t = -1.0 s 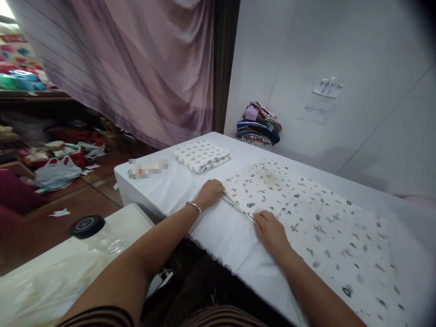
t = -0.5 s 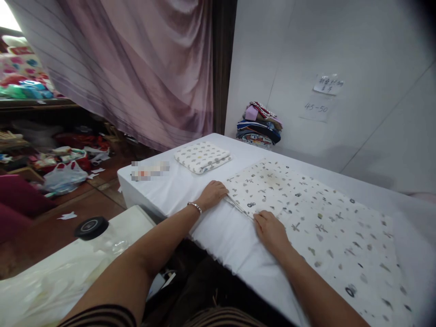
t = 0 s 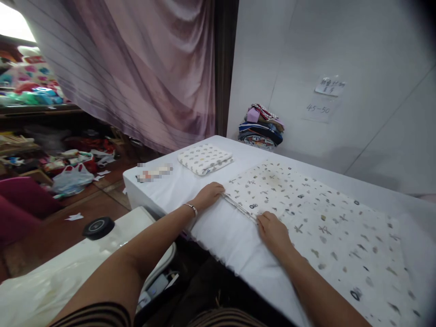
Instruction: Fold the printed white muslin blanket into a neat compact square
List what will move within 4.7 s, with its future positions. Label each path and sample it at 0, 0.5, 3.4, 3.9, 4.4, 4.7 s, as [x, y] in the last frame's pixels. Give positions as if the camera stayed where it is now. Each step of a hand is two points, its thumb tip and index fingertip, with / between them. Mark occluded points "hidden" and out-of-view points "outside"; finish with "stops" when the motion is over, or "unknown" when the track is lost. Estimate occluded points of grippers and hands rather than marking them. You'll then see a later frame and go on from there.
printed white muslin blanket: [310, 215] [309, 213] [278, 198] [281, 193] [285, 194] [287, 196]
right hand: [259, 220]/[258, 223] [257, 221]/[255, 221] [340, 190]/[354, 189] [367, 238]/[383, 237] [379, 266]/[396, 260] [356, 259]/[351, 251]

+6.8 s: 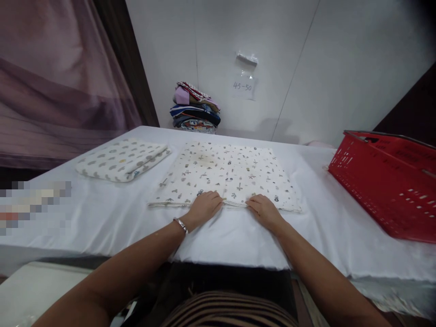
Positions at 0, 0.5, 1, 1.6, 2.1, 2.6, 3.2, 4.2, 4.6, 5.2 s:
printed white muslin blanket: [228, 171] [228, 172] [228, 172] [228, 173] [232, 175] stops
left hand: [222, 203]/[220, 204] [221, 203]/[222, 203] [236, 203]/[234, 208] [237, 206]/[237, 208] [230, 207]/[236, 206] [228, 208]/[234, 201] [172, 206]/[176, 205] [172, 205]/[174, 207] [174, 203]/[175, 205] [172, 209]/[175, 207]
right hand: [249, 206]/[245, 204] [250, 203]/[246, 201] [248, 203]/[245, 203] [249, 206]/[246, 204] [253, 207]/[247, 204] [240, 206]/[235, 205] [238, 206]/[233, 206] stops

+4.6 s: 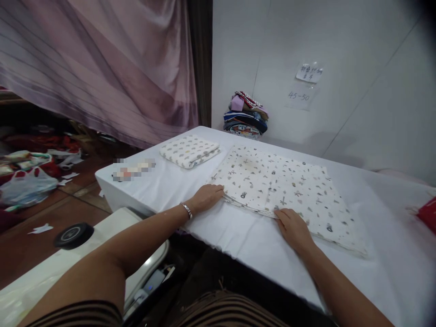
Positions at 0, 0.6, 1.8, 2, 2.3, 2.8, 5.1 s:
printed white muslin blanket: [282, 184] [283, 185] [282, 185] [283, 184] [281, 187] [275, 183] [263, 174]
right hand: [278, 218]/[274, 214] [278, 218]/[274, 215] [278, 218]/[273, 214] [279, 218]/[274, 214] [280, 220]/[273, 219] [278, 221]/[274, 219] [353, 242]/[363, 247]

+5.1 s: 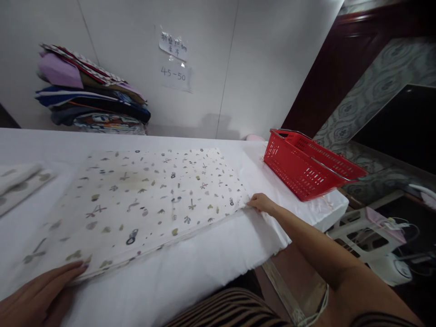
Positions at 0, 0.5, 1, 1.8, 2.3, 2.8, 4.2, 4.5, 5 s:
printed white muslin blanket: [160, 186] [163, 188] [168, 191] [175, 190] [175, 189] [178, 191] [176, 192] [177, 193] [173, 193]
right hand: [247, 205]/[252, 205] [249, 201]/[251, 198] [254, 204]/[253, 197] [227, 202]/[224, 191] [231, 208]/[224, 201] unknown

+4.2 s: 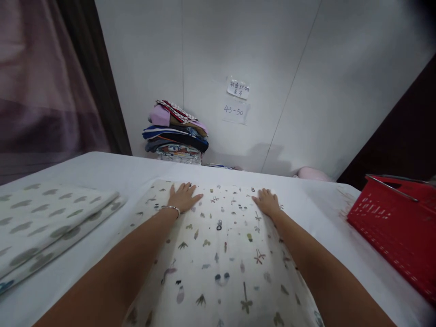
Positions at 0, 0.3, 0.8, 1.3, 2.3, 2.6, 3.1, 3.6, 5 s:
printed white muslin blanket: [221, 241] [221, 242] [219, 248] [223, 257] [234, 295] [237, 297] [238, 293] [239, 294] [228, 274]
left hand: [202, 194]/[196, 186] [201, 195]/[196, 187] [188, 211]/[185, 196] outside/[82, 296] outside outside outside outside outside/[52, 322]
right hand: [251, 196]/[256, 190] [259, 197]/[264, 192] [279, 235]/[279, 223] outside/[332, 295] outside outside outside outside outside

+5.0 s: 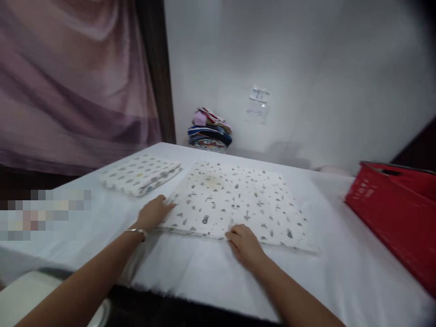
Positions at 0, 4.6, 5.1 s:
printed white muslin blanket: [238, 199] hidden [227, 194]

